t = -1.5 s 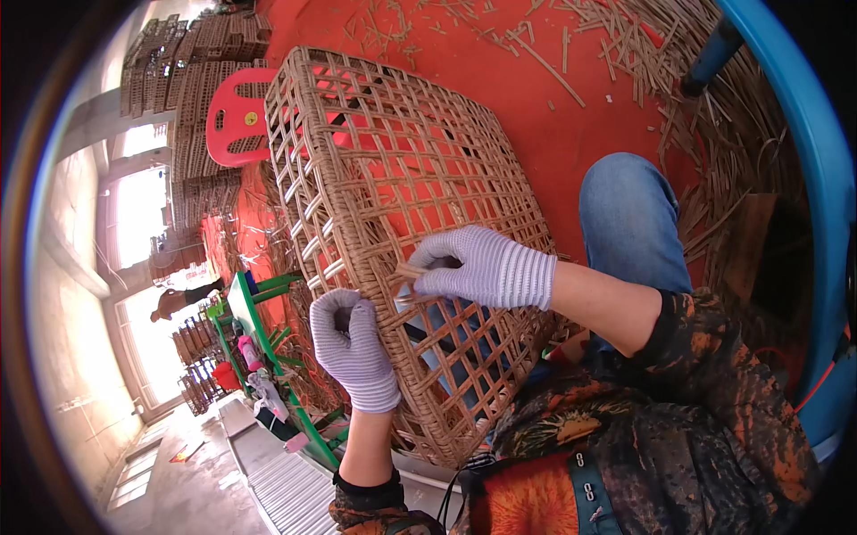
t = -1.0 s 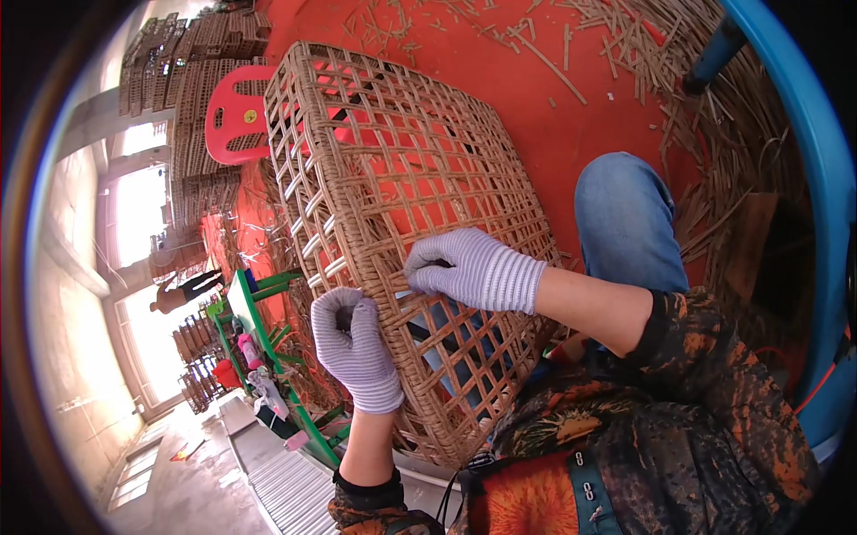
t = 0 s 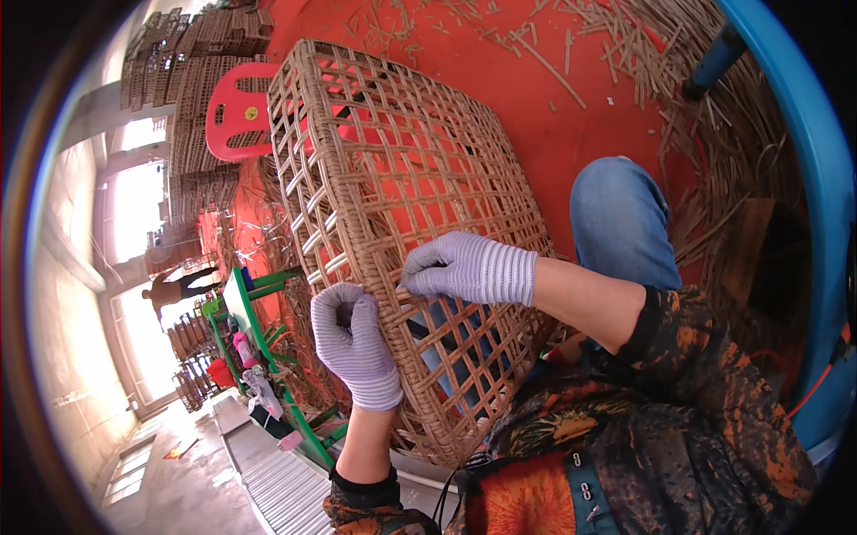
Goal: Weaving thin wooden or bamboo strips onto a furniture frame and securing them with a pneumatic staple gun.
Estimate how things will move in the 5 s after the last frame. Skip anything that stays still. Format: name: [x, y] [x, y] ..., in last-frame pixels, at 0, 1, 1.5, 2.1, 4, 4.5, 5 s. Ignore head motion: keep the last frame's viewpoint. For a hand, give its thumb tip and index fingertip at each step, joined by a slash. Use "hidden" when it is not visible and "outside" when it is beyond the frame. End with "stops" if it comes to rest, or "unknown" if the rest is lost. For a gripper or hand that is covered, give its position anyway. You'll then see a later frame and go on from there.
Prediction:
woven lattice furniture frame: [408, 217] [406, 226] [404, 222] [358, 229] [432, 247] [429, 243] [407, 222]
gray pneumatic staple gun: hidden hidden hidden hidden hidden [612, 232] [494, 279]
long thin tan weaving strips: [402, 288] [387, 285] [380, 283] [369, 282] hidden hidden hidden
right hand: [410, 288]/[415, 292] [395, 281]/[394, 279] [396, 278]/[390, 261] [399, 286]/[380, 276] unknown

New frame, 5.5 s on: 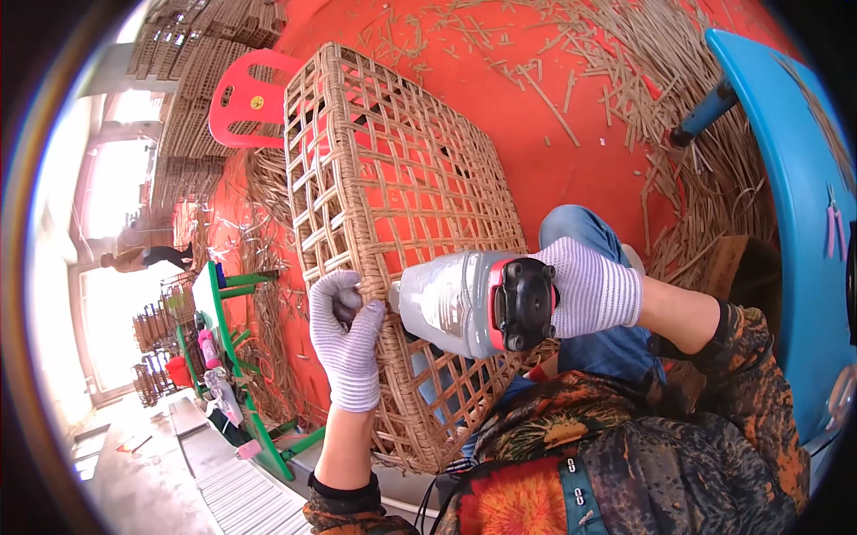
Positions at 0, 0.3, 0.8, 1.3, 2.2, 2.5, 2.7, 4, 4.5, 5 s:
woven lattice furniture frame: [402, 227] [399, 227] [395, 229] [394, 228] [383, 229] [382, 230] [382, 230] [384, 230] [402, 265] [400, 299]
gray pneumatic staple gun: [475, 304] [472, 303] [473, 299] [473, 297] [479, 287] [481, 287] [481, 294] [478, 281] [724, 173] [838, 278]
left hand: [380, 304]/[355, 280] [378, 308]/[355, 281] [374, 297]/[354, 279] [375, 297]/[355, 279] [357, 298]/[349, 280] [357, 299]/[349, 281] [359, 298]/[348, 281] [362, 299]/[351, 277] [345, 286]/[350, 273] [338, 282]/[334, 261]
right hand: [523, 328]/[483, 281] [520, 329]/[483, 284] [515, 330]/[484, 288] [514, 329]/[495, 298] [517, 320]/[507, 299] [517, 323]/[506, 301] [518, 325]/[505, 304] [516, 316]/[510, 292] [738, 297]/[721, 240] [832, 267]/[846, 260]

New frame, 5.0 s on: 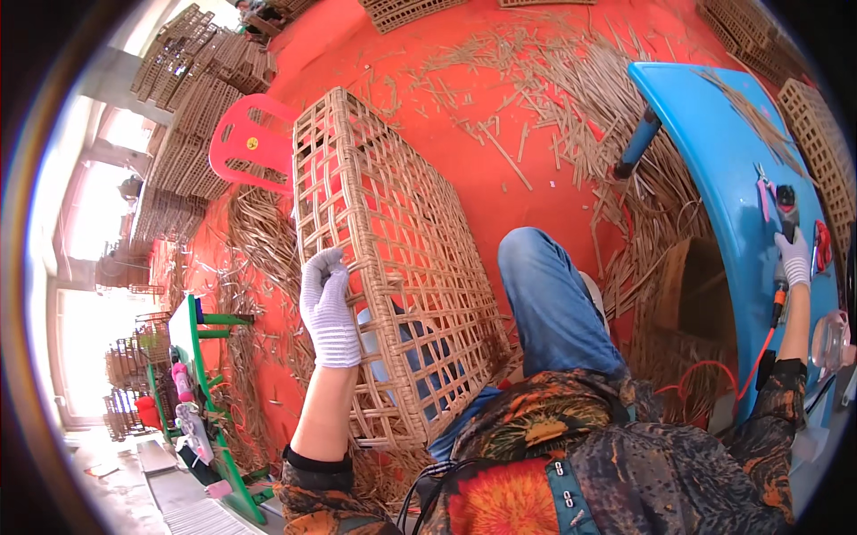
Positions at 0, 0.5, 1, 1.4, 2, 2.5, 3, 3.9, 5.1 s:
woven lattice furniture frame: [395, 267] [377, 278] [439, 249] [475, 237] [470, 243] [507, 227] [503, 213] [469, 231] [469, 231]
gray pneumatic staple gun: [786, 241] [787, 262] stops
long thin tan weaving strips: hidden hidden [399, 299] [457, 259] [463, 250] [499, 246] [499, 246] [453, 270] [324, 245]
left hand: [338, 270]/[337, 253] [263, 308]/[271, 283] [415, 303]/[437, 289] [523, 281]/[527, 269] [411, 268]/[402, 254] [438, 309]/[422, 316] [417, 302]/[409, 302] [425, 302]/[428, 312] [199, 410]/[198, 419]
right hand: [777, 233]/[790, 223] [542, 302]/[536, 271] [481, 418]/[469, 372] [589, 358]/[586, 330] [567, 282]/[580, 233] [568, 241]/[551, 178] [575, 166]/[543, 124] [538, 247]/[523, 240] [597, 85]/[584, 74]

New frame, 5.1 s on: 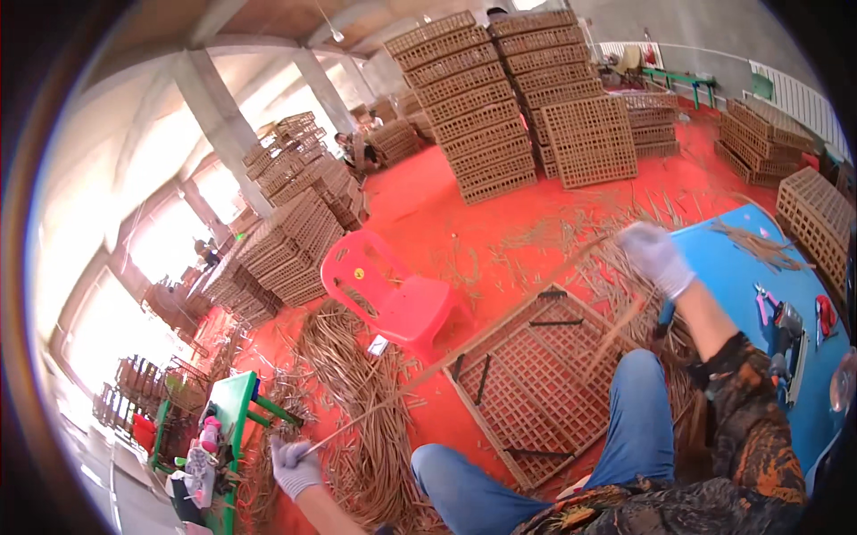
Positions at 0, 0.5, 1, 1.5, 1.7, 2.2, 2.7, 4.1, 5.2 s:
long thin tan weaving strips: [475, 341] [597, 362] [551, 320] [633, 260] [622, 280] [557, 342] [542, 348] [513, 371] [498, 395]
left hand: [272, 443]/[270, 447] [340, 390]/[349, 389] [547, 386]/[545, 385] [490, 388]/[477, 375] [489, 378]/[486, 376] [543, 381]/[540, 382] [544, 386]/[543, 377] [504, 405]/[494, 409] [469, 411]/[474, 415]
right hand: [624, 262]/[618, 257] [662, 241]/[662, 255] [528, 330]/[532, 337] [607, 142]/[608, 156] [564, 197]/[585, 217] [558, 357]/[565, 357] [549, 386]/[553, 394] [515, 392]/[519, 394] [517, 405]/[515, 401]

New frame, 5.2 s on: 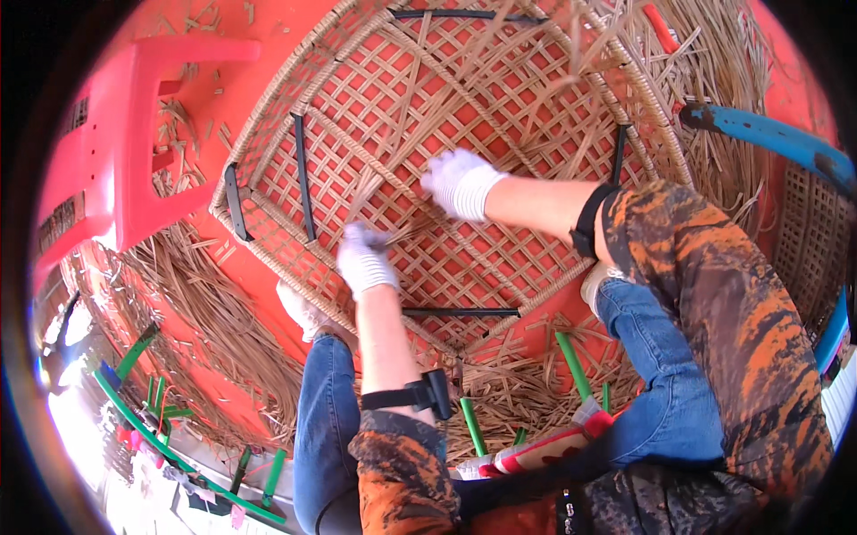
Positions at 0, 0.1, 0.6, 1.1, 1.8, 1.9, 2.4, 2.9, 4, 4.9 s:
long thin tan weaving strips: [402, 174] [362, 210] [286, 356] [268, 399] [360, 418] [374, 341] [289, 255] [306, 244] [330, 233] [363, 296]
left hand: [351, 223]/[362, 223] [292, 237]/[304, 241] [132, 471]/[141, 470] outside [293, 335]/[289, 312] [365, 297]/[352, 258] [172, 396]/[170, 391] [187, 406]/[173, 417] [390, 213]/[373, 188] [289, 481]/[287, 479]
right hand: [445, 196]/[437, 184] [448, 161]/[441, 151] [549, 166]/[540, 150] [525, 282]/[523, 253] [508, 297]/[507, 267] [500, 266]/[502, 237] [508, 158]/[509, 150] [457, 162]/[453, 145] [426, 226]/[441, 221] [447, 174]/[450, 165]

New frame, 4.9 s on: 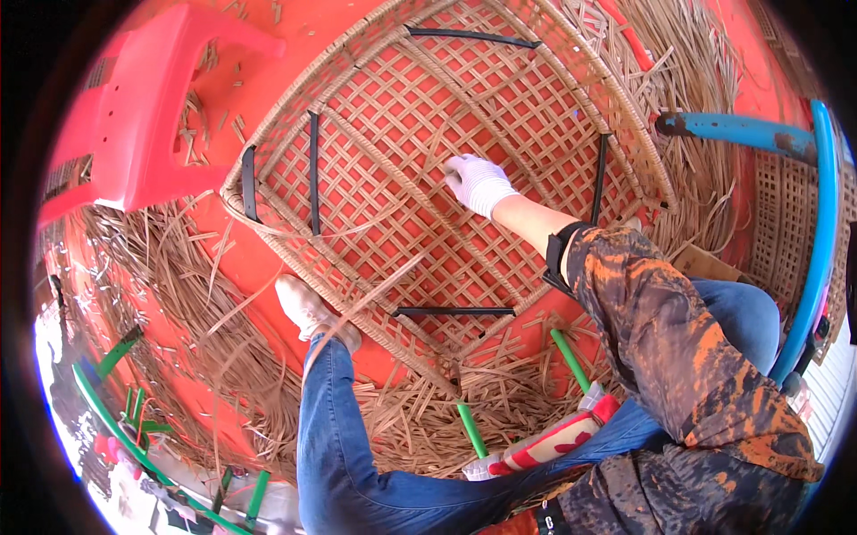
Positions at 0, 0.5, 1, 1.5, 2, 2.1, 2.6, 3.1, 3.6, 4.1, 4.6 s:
woven lattice furniture frame: [449, 174] [453, 178] [412, 190] [400, 198] [392, 199] [390, 195] [401, 198] [360, 227] [380, 221] [385, 216] [391, 215]
long thin tan weaving strips: [362, 294] [303, 136] [303, 136] [303, 136] [303, 136] [303, 136] [303, 136] [258, 177] [258, 214] [272, 196] [267, 193]
left hand: [275, 494]/[273, 492] [324, 260]/[323, 262] [211, 216]/[203, 213] outside [230, 17]/[187, 30] [222, 24]/[180, 38] [235, 12]/[195, 24] [456, 237]/[442, 188] [414, 227]/[396, 228] [406, 203]/[398, 202] [396, 215]/[381, 213]
right hand: [451, 174]/[453, 168] [609, 65]/[627, 67] [583, 95]/[590, 100] [556, 133]/[551, 134] [528, 209]/[520, 208] [518, 210]/[509, 206] [501, 215]/[498, 211] [496, 215]/[490, 211] [494, 213]/[486, 214] [495, 219]/[491, 215] [500, 216]/[498, 213]

